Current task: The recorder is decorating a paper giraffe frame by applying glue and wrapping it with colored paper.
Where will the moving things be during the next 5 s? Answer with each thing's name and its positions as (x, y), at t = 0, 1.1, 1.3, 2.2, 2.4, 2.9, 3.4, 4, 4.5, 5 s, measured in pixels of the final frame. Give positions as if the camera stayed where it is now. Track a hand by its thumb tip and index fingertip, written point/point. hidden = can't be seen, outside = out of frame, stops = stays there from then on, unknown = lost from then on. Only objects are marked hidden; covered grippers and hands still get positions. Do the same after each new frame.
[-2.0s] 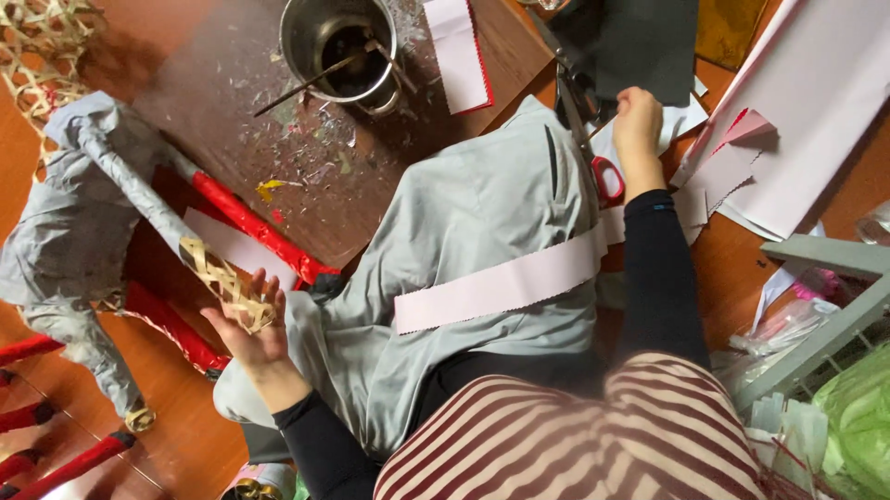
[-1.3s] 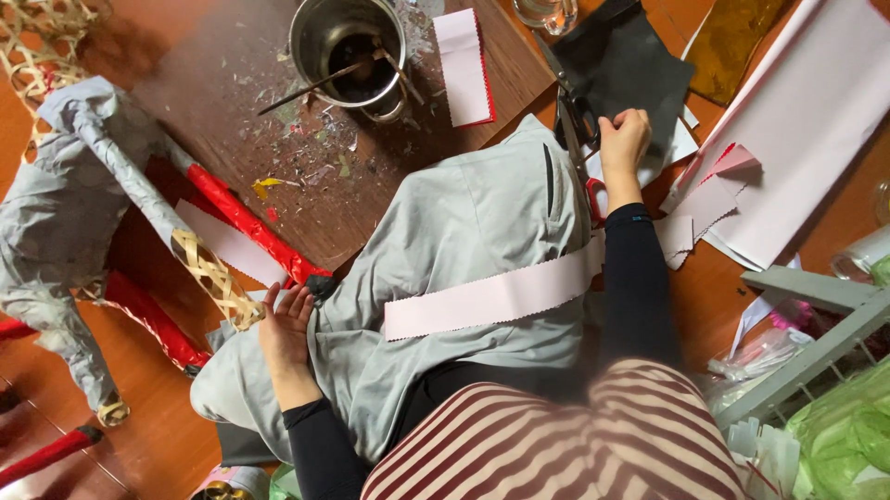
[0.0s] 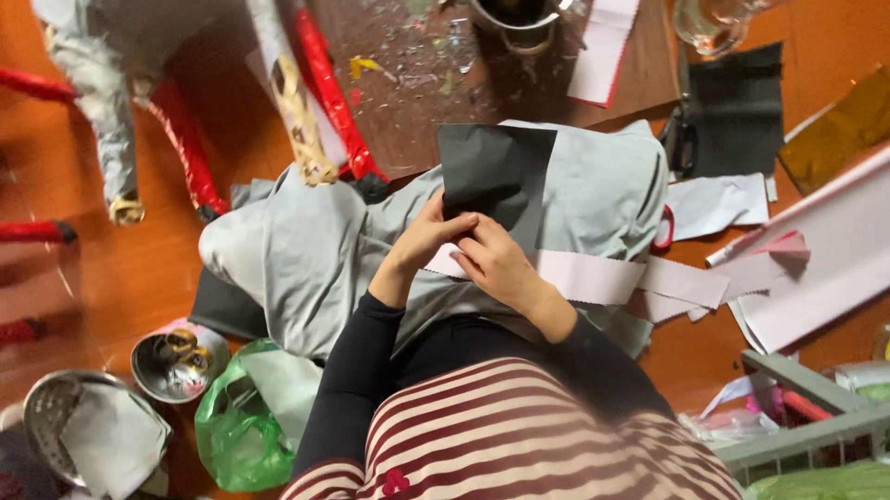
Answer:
paper-covered bamboo animal frame: (153, 28) (153, 28) (153, 28) (153, 28) (153, 28) (153, 28) (335, 70) (342, 81) stops
black paper sheet: (494, 178) (393, 245) (393, 215) (362, 184) (337, 175) (251, 182) (277, 169) (329, 173) (336, 170) (319, 166)
second black paper sheet: hidden (726, 95) (734, 114) (739, 119) stops
left hand: (469, 219)/(473, 190) (391, 244)/(398, 212) (387, 231)/(399, 220) (326, 203)/(351, 189) (315, 198)/(340, 183) (301, 220)/(316, 174) (329, 174)/(331, 162) (346, 136)/(316, 111) (356, 147)/(334, 122) (329, 136)/(338, 129)
right hand: (459, 250)/(458, 234) (715, 141)/(721, 131) (709, 159)/(770, 133) (429, 159)/(420, 115) (401, 226)/(357, 180) (351, 171)/(350, 161) (333, 146)/(349, 142) (331, 141)/(346, 136) (389, 219)/(391, 215) (350, 156)/(356, 154)

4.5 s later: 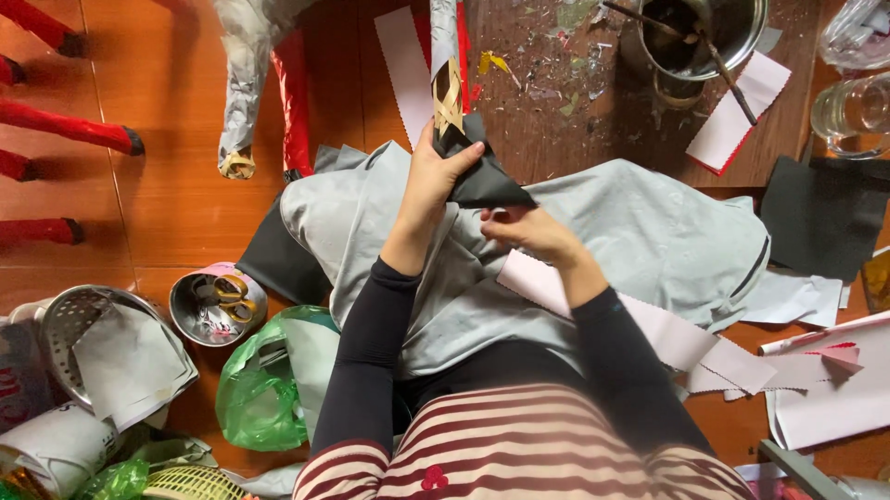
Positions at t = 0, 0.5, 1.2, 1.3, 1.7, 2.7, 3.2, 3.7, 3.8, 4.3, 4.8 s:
paper-covered bamboo animal frame: (445, 62) (445, 67) outside outside outside outside outside outside outside outside outside
black paper sheet: (480, 174) (467, 165) (459, 176) (459, 173) (448, 174) (456, 183) (462, 186) (464, 178) (466, 177) (454, 183) (447, 166)
red paper strip with white back: (633, 317) (633, 317) (633, 317) (633, 317) (633, 317) (634, 238) (652, 100) (678, 116) (675, 113) (654, 110) (578, 150)
left hand: (481, 146)/(460, 113) (460, 129)/(461, 120) (475, 137)/(471, 109) (471, 139)/(470, 111) (467, 135)/(461, 130) (465, 136)/(469, 145) (473, 143)/(466, 147) (471, 133)/(468, 141) (471, 133)/(470, 141) (461, 137)/(465, 136) (430, 110)/(452, 98)
right hand: (481, 222)/(483, 219) (473, 154)/(477, 152) (476, 150)/(469, 138) (471, 142)/(469, 129) (535, 209)/(546, 172) (648, 223)/(654, 226) (657, 14)/outside (670, 34)/(688, 30) (660, 30)/(668, 18) (670, 34)/outside (454, 164)/(435, 135)

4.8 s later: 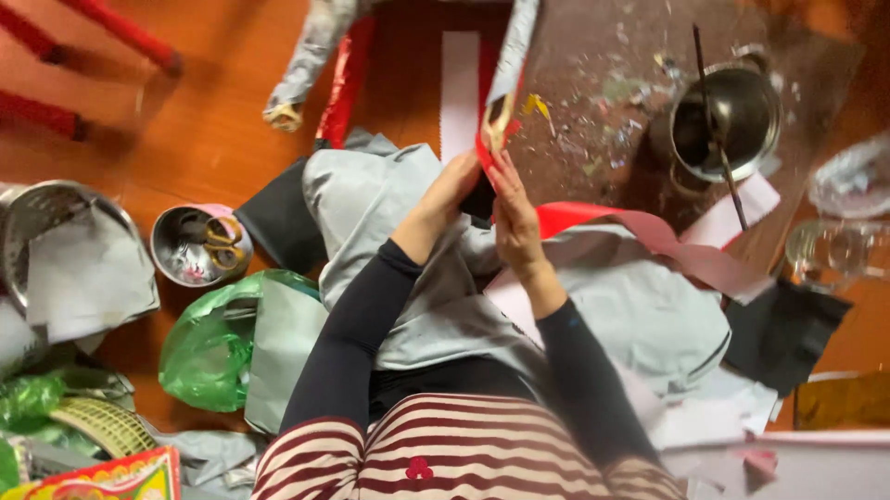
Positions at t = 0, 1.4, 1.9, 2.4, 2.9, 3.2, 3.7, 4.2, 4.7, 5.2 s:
paper-covered bamboo animal frame: (512, 49) (417, 28) outside (519, 71) (533, 84) (537, 102) (541, 110) (536, 108) (536, 115) (532, 125)
black paper sheet: (480, 199) (496, 203) (488, 197) (497, 221) (503, 226) (507, 229) (513, 234) (508, 228) (510, 228) (515, 224)
red paper strip with white back: (598, 218) (508, 181) (531, 173) (570, 187) (592, 196) (600, 208) (523, 189) (491, 173) (497, 160) (521, 184)
left hand: (481, 146)/(501, 142) (471, 167)/(476, 169) (473, 167)/(459, 150) (506, 185)/(502, 163) (519, 205)/(510, 175) (505, 184)/(519, 175) (501, 210)/(471, 160) (482, 200)/(492, 214) (497, 202)/(494, 218) (506, 190)/(522, 197)
right hand: (494, 197)/(488, 167) (526, 196)/(517, 201) (515, 182)/(513, 171) (526, 189)/(516, 196) (517, 197)/(537, 172) (514, 161)/(508, 186) (528, 162)/(504, 163) (530, 158)/(499, 152) (526, 158)/(514, 155) (517, 232)/(523, 238)

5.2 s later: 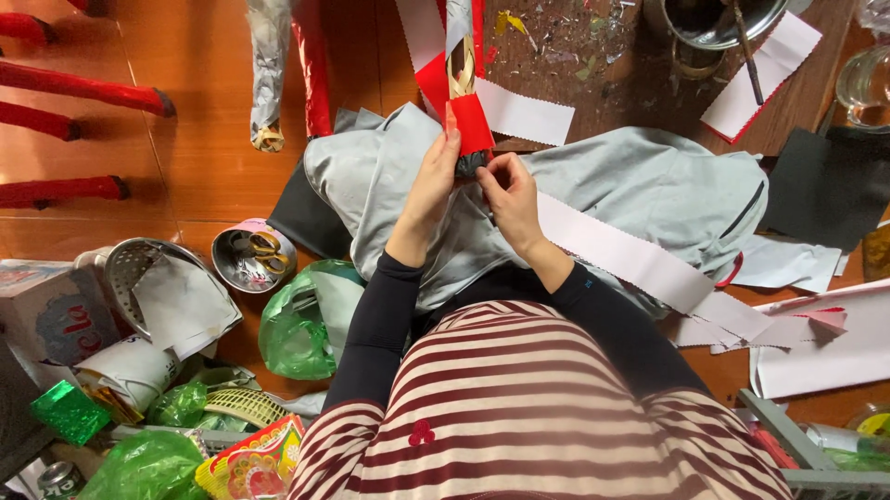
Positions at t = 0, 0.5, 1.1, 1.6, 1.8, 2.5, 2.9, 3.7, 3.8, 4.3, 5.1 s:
paper-covered bamboo animal frame: (460, 35) (461, 33) (459, 41) (456, 42) (453, 32) (459, 25) (456, 13) outside outside (451, 0) outside
red paper strip with white back: (466, 114) (466, 114) (484, 121) (485, 120) (458, 111) (441, 106) (394, 107) (547, 66) (550, 73) (548, 70) (392, 36)
left hand: (450, 127)/(475, 128) (477, 159)/(476, 132) (475, 159)/(463, 124) (469, 141)/(472, 126) (469, 137)/(471, 127) (447, 129)/(459, 110) (385, 107)/(314, 84) (476, 98)/(458, 69) (481, 107)/(458, 78) (471, 111)/(452, 91) (394, 56)/(312, 24)
right hand: (478, 169)/(487, 175) (484, 156)/(481, 146) (513, 140)/(518, 147) (518, 138)/(519, 147) (513, 143)/(506, 170) (450, 105)/(444, 102) (453, 102)/(445, 97) (490, 90)/(486, 98) (487, 91)/(485, 95) (466, 87)/(461, 96) (458, 67)/(448, 69)

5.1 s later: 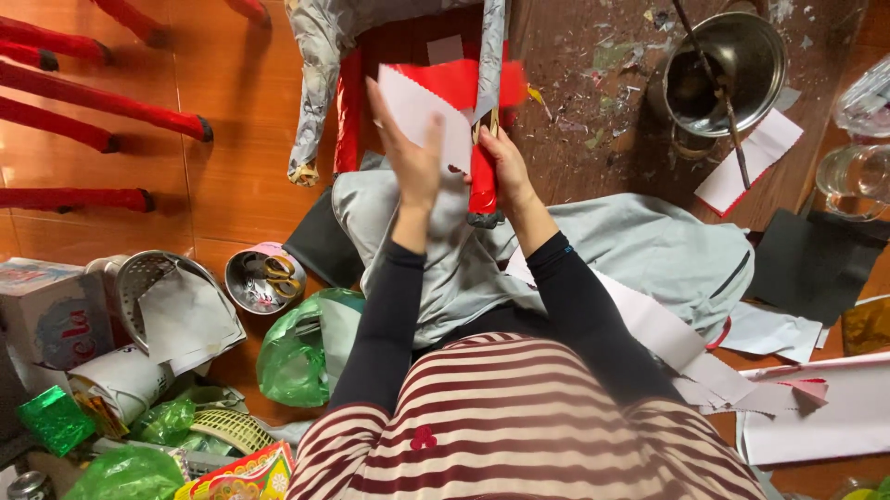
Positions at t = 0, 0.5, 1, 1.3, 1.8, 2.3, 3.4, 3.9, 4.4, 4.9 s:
paper-covered bamboo animal frame: (417, 14) (399, 1) (393, 3) (397, 6) outside outside (358, 4) outside (353, 4) outside
black paper sheet: (484, 219) (479, 220) (474, 221) (477, 223) (474, 230) (467, 232) (473, 236) (469, 234) (465, 238) (474, 235)
red paper strip with white back: (431, 97) (581, 98) (510, 112) (534, 103) (433, 96) (535, 92) (449, 132) (427, 54) (486, 98) (468, 165)
left hand: (432, 113)/(368, 82) (560, 103)/(553, 30) (488, 148)/(454, 113) (489, 153)/(470, 111) (430, 85)/(363, 43) (519, 110)/(499, 73) (488, 176)/(433, 103) (445, 37)/outside (477, 110)/(461, 82) (473, 107)/(455, 87)
right hand: (484, 127)/(473, 127) (505, 125)/(507, 136) (503, 148)/(497, 163) (464, 109)/(460, 116) (472, 111)/(452, 125) (532, 108)/(496, 103) (452, 95)/(445, 99) (476, 79)/(464, 84) (503, 76)/(494, 81) (454, 54)/(456, 83)

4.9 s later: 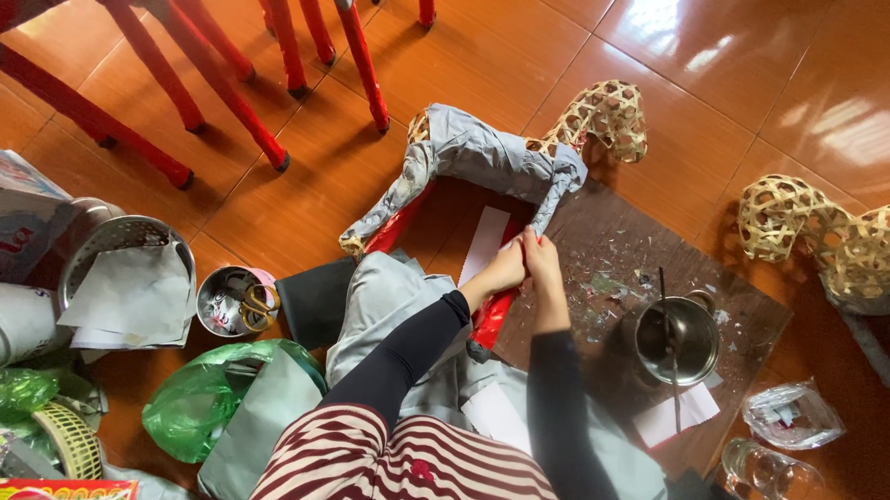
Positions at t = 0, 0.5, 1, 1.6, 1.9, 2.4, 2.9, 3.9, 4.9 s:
red paper strip with white back: (503, 294) (516, 270) (511, 279) (505, 278) (510, 282) (507, 285) (504, 281) (510, 270) (502, 263)
wooden glue brush: (676, 392) (676, 392) (676, 392) (658, 341) (681, 346) (664, 365) (694, 375) (557, 241) (673, 387)
left hand: (531, 259)/(523, 241) (542, 237)/(521, 186) (551, 212)/(553, 206) (547, 202)/(551, 197) (549, 204)/(552, 202) (549, 205)/(554, 198) (544, 207)/(551, 198) (524, 230)/(538, 194) (548, 214)/(546, 195)
right hand: (537, 222)/(524, 240) (544, 216)/(523, 213) (638, 338)/(666, 332) (674, 369)/(667, 354) (688, 373)/(687, 374) (682, 379)/(684, 381) (712, 414)/(707, 405) (566, 279)/(568, 268) (532, 267)/(521, 266)

